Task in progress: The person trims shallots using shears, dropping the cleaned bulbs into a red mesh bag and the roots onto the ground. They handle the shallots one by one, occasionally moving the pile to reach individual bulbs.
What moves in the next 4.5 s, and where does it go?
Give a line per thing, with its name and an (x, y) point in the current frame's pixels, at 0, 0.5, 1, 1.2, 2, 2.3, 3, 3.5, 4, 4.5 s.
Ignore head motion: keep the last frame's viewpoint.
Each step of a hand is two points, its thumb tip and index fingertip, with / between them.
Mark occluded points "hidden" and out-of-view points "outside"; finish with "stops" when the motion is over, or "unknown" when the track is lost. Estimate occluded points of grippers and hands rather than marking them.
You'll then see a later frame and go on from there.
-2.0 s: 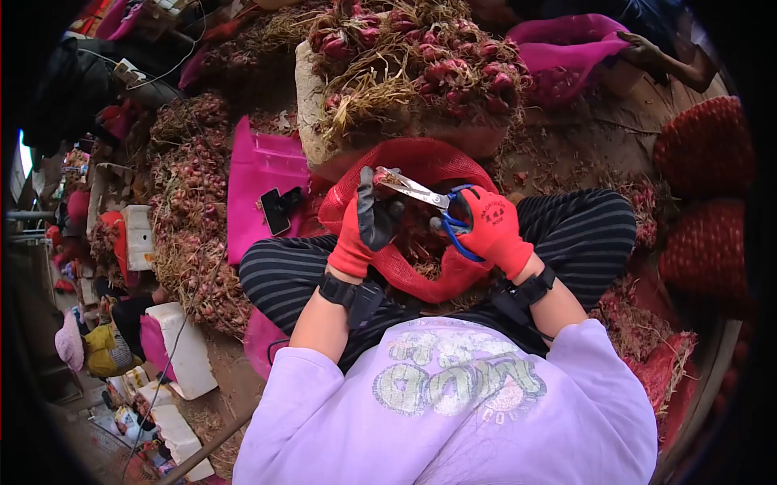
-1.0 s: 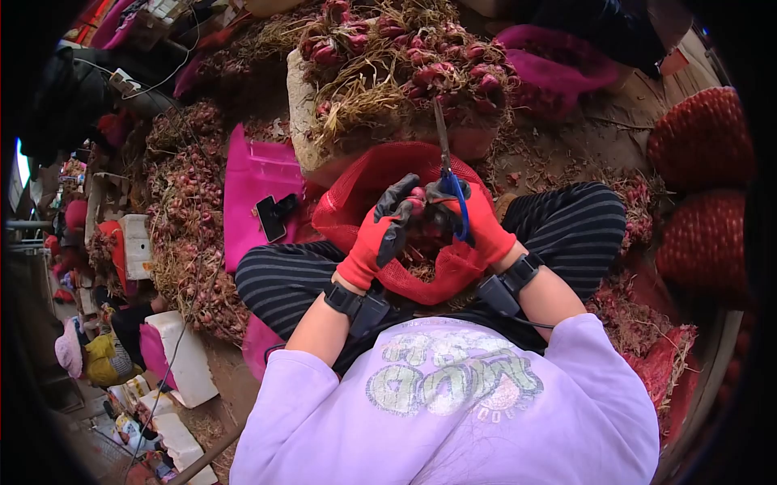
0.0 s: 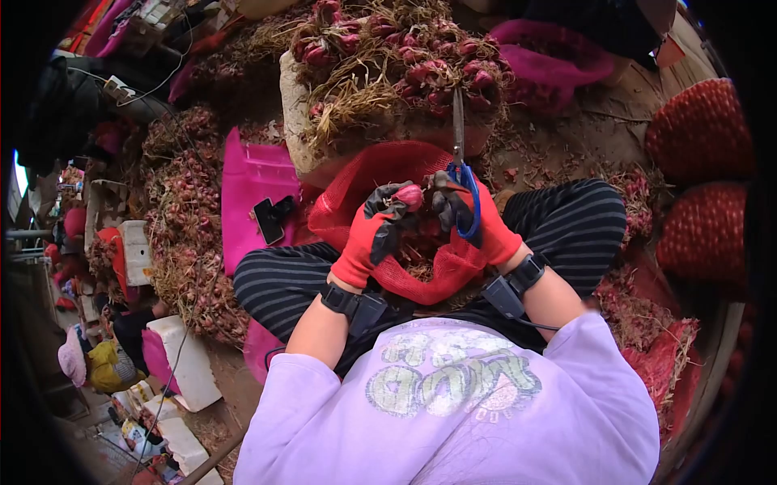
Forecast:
blue-handled shears: (459, 159) (437, 189) (426, 189) (429, 181) (431, 185) (445, 175) (427, 196) (437, 172) (455, 154) (452, 163)
red shallot: (409, 196) (409, 213) (414, 211) (415, 212) (404, 200) (407, 192) (391, 197) (412, 196) (413, 206) (406, 195)
left hand: (402, 205)/(408, 188) (416, 226)/(421, 203) (419, 233)/(412, 195) (424, 231)/(418, 194) (406, 208)/(409, 198) (412, 211)/(411, 201) (396, 199)/(403, 190) (413, 216)/(416, 196) (417, 218)/(416, 198) (403, 207)/(404, 181)
right hand: (447, 186)/(437, 184) (428, 212)/(422, 199) (424, 216)/(422, 206) (425, 209)/(423, 200) (423, 211)/(419, 199) (428, 206)/(425, 202) (417, 216)/(414, 210) (430, 201)/(424, 187) (439, 184)/(432, 181) (441, 189)/(439, 183)

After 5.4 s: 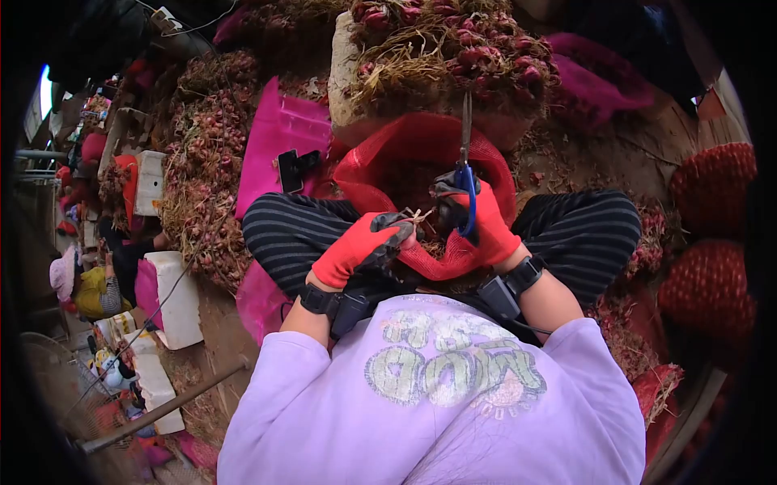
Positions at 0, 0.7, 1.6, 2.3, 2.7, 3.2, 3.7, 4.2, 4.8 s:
blue-handled shears: (464, 165) (444, 184) (462, 165) (467, 155) (474, 97) (432, 89) (409, 97) (447, 101) (483, 132)
red shallot: hidden hidden hidden (386, 84) (388, 82) (360, 85) (361, 88) (384, 120) (428, 170)
left hand: (407, 229)/(409, 241) (263, 296)/(266, 294) (392, 93)/(365, 41) (372, 57)/(352, 49) (396, 85)/(384, 75) (357, 92)/(357, 86) (352, 93)/(358, 86) (374, 123)/(381, 115) (426, 173)/(428, 161)
right hand: (444, 191)/(441, 181) (455, 206)/(464, 177) (480, 186)/(484, 169) (484, 182)/(486, 155) (477, 123)/(490, 109) (439, 92)/(431, 107) (416, 113)/(407, 118) (441, 128)/(431, 127) (464, 157)/(465, 148)

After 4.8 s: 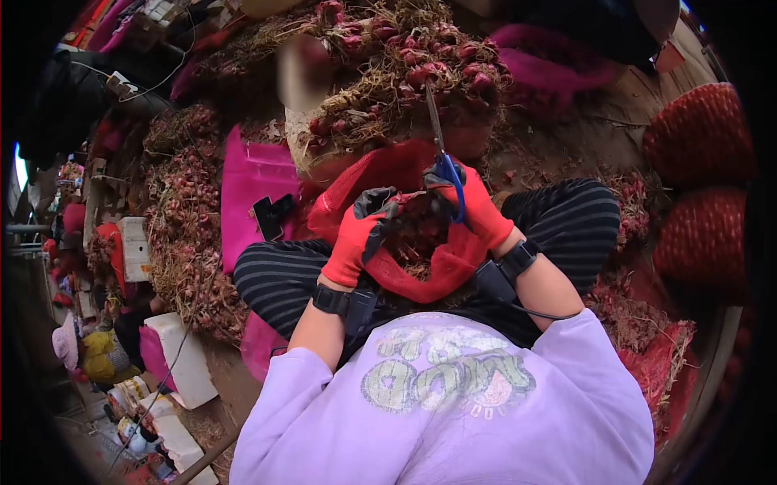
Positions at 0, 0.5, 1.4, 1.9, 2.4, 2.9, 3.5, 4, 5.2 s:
blue-handled shears: (442, 154) (393, 190) (408, 191) (417, 189) (427, 177) (420, 182) (427, 172) (419, 185) (441, 232)
red shallot: (396, 201) hidden hidden hidden (391, 199) (401, 212) (402, 210) (405, 219) (393, 207)
left hand: (393, 207)/(394, 195) (400, 232)/(404, 225) (350, 221)/(357, 209) (349, 217)/(355, 201) (391, 211)/(390, 182) (398, 222)/(405, 206) (399, 216)/(402, 204) (412, 232)/(414, 224) (394, 219)/(393, 199)
right hand: (427, 184)/(427, 174) (411, 212)/(409, 189) (413, 215)/(411, 212) (423, 216)/(417, 213) (423, 187)/(417, 196) (413, 202)/(409, 202) (420, 190)/(412, 192) (412, 205)/(410, 197) (441, 249)/(451, 234)

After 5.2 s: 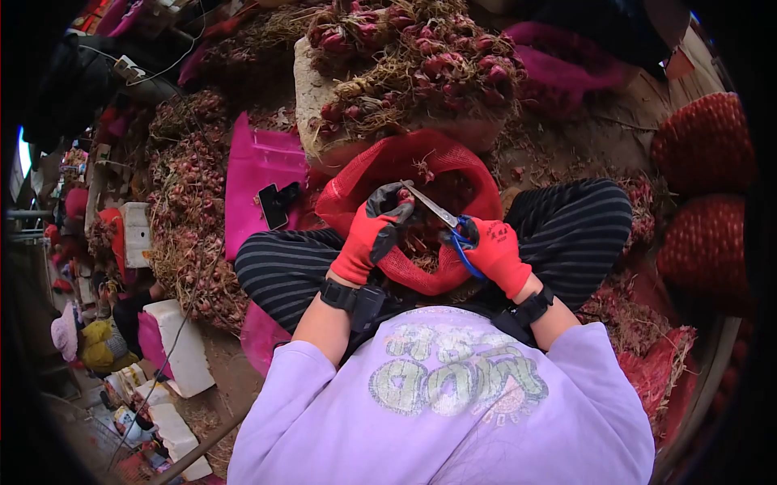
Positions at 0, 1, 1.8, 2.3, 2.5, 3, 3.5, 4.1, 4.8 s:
blue-handled shears: (453, 222) (457, 209) (460, 187) (441, 202) (439, 200) (447, 187) (446, 188) (431, 198) (465, 193)
red shallot: (404, 195) (409, 201) (436, 219) hidden hidden hidden (434, 222) (411, 210) (382, 196)
left hand: (406, 207)/(406, 186) (409, 219)/(408, 191) (428, 228)/(434, 213) (406, 233)/(407, 227) (402, 233)/(404, 228) (405, 227)/(413, 206) (430, 237)/(438, 218) (389, 213)/(395, 209) (363, 188)/(379, 191)
right hand: (452, 239)/(462, 224) (449, 235)/(451, 223) (452, 209)/(445, 212) (442, 228)/(439, 222) (440, 229)/(434, 220) (443, 216)/(439, 206) (441, 204)/(434, 207) (432, 223)/(427, 219) (462, 203)/(450, 215)

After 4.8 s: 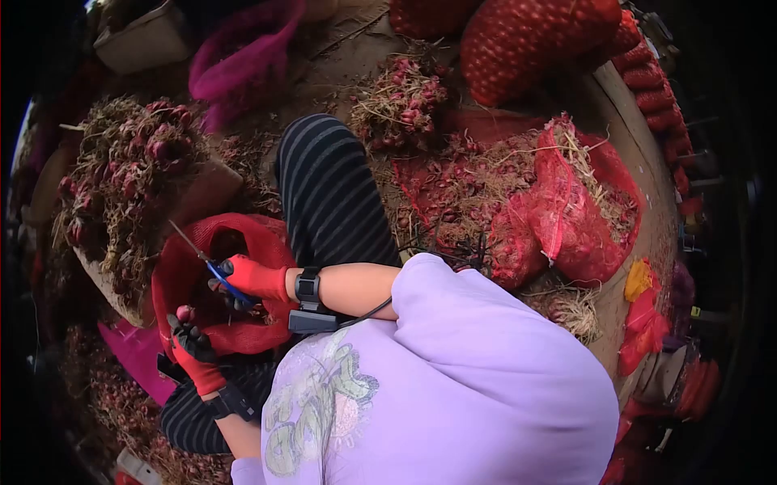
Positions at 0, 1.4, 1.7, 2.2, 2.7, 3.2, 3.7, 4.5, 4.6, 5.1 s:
blue-handled shears: (209, 264) (213, 293) (172, 269) (150, 258) (146, 267) (136, 264) (122, 277) (125, 333) (129, 335) (114, 283)
red shallot: hidden hidden hidden (126, 287) (110, 304) (113, 327) (110, 332) (102, 341) (102, 340) (94, 335)
shallot bunch with dry stalks: (128, 252) (128, 252) (128, 252) (128, 252) (117, 262) (112, 274) (111, 279) (107, 291) (108, 290) (101, 273)
left hand: (171, 322)/(181, 313) (253, 449)/(246, 448) (147, 448)/(132, 446) (132, 294)/(119, 296) (103, 315)/(104, 305) (113, 330)/(103, 319) (109, 338)/(105, 333) (93, 343)/(97, 338) (93, 344)/(97, 339) (91, 341)/(91, 336)
right hand: (213, 275)/(218, 289) (226, 306)/(214, 291) (188, 267)/(164, 247) (159, 274)/(166, 264) (155, 281)/(158, 279) (136, 269)/(150, 273) (129, 281)/(129, 288) (148, 341)/(126, 340) (153, 340)/(129, 342) (116, 287)/(126, 294)

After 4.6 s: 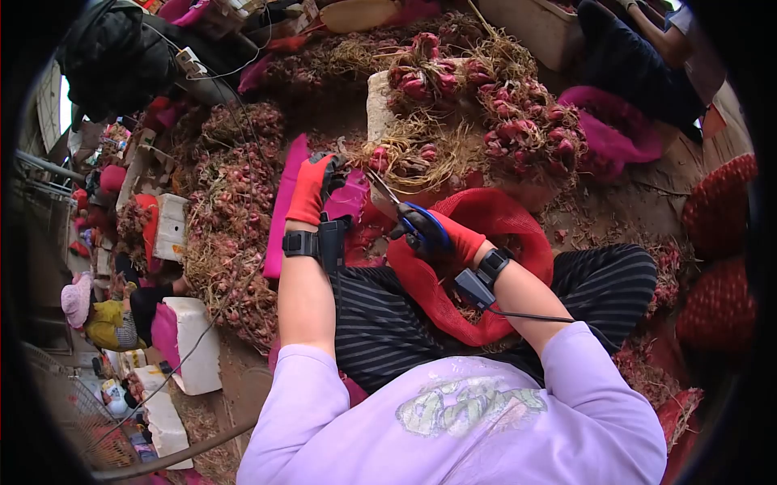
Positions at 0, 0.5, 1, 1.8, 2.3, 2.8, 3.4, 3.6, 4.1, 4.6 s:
blue-handled shears: (399, 205) (416, 155) (501, 184) (508, 241) (492, 241) (500, 234) (507, 231) (509, 268) (496, 278) (504, 278)
red shallot: (347, 165) (348, 154) (463, 209) (486, 277) (470, 269) (473, 259) (460, 249) (444, 232) (452, 244) (457, 255)
shallot bunch with dry stalks: (409, 153) (417, 136) (422, 149) stops
left hand: (334, 154)/(342, 158) (340, 153)/(342, 149) (459, 205)/(465, 202) (479, 285)/(477, 269) (471, 272)/(478, 265) (476, 268)/(477, 248) (447, 255)/(455, 246) (428, 240)/(439, 233) (452, 263)/(458, 253) (456, 260)/(458, 245)
right hand: (412, 233)/(395, 209) (417, 160)/(413, 173) (495, 207)/(481, 207) (501, 260)/(497, 258) (485, 271)/(484, 259) (493, 255)/(494, 253) (500, 256)/(497, 249) (502, 289)/(511, 272) (494, 298)/(505, 279) (501, 298)/(509, 286)

